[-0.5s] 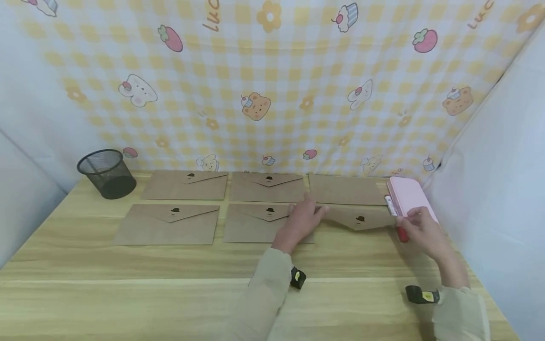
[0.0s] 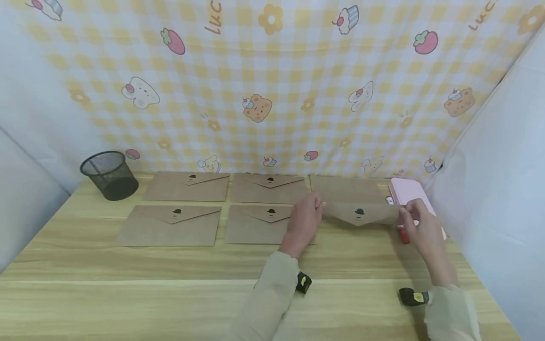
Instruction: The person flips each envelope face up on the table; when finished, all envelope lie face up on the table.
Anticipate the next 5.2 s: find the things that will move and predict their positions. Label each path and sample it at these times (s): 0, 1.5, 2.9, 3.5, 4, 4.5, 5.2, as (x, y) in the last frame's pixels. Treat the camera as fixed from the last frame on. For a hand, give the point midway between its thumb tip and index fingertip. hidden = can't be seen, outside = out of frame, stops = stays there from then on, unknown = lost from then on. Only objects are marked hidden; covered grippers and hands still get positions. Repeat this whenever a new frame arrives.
brown paper envelope: (360, 213) (360, 220) (355, 232) stops
brown paper envelope: (348, 189) (348, 189) (348, 189) (349, 191) (353, 188) (354, 185) (357, 176)
left hand: (319, 209) (324, 210) (317, 196) (317, 203) (321, 198) (317, 170) (320, 163)
right hand: (405, 212) (390, 214) (384, 207) (375, 202) (375, 197) (389, 187) (387, 181)

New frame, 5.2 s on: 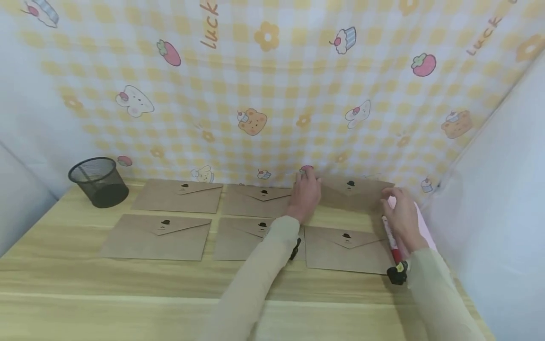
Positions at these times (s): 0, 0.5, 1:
brown paper envelope: (352, 193) (349, 198) (345, 209)
left hand: (315, 177) (317, 184) (316, 205)

